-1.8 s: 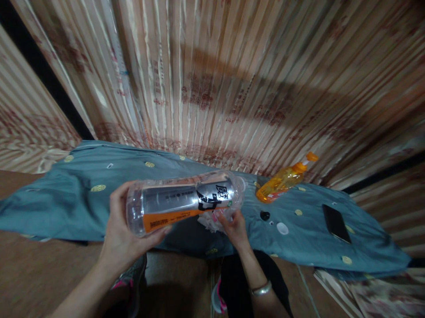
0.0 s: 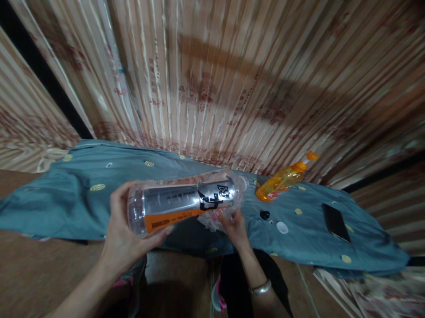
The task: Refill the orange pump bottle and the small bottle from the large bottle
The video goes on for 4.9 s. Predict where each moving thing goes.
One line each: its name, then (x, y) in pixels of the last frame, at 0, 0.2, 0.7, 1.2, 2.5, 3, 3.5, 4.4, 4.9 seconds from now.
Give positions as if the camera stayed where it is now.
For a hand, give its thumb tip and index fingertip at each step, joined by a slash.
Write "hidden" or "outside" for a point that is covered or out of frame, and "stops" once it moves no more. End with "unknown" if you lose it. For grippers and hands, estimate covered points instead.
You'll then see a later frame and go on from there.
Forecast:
right hand: (218, 210)/(222, 205) (218, 210)/(222, 205) (217, 210)/(222, 204) (218, 210)/(222, 204) (218, 210)/(223, 206) (218, 211)/(223, 205) (216, 212)/(225, 203) (216, 209)/(232, 189) (217, 205)/(225, 196)

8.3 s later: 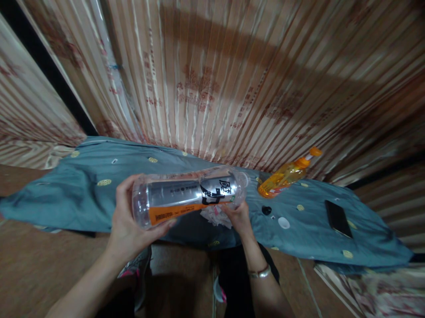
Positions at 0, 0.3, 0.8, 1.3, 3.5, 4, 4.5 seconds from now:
left hand: (174, 216)/(142, 175) (174, 217)/(143, 175) (175, 217)/(143, 174) (176, 216)/(144, 174) (175, 217)/(142, 182) (169, 220)/(136, 184) (171, 219)/(136, 184)

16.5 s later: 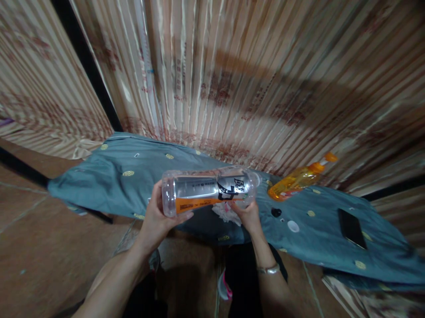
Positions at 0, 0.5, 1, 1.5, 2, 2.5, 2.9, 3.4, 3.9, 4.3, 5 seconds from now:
large clear bottle with silver and orange label: (209, 190) (208, 190) (210, 190) (209, 190) (207, 192) (206, 192) (205, 191) (206, 190) (204, 187) (202, 184) (198, 186)
left hand: (195, 212)/(173, 180) (194, 212)/(174, 180) (194, 212)/(174, 181) (193, 213)/(173, 181) (192, 212)/(170, 180) (191, 214)/(166, 176) stops

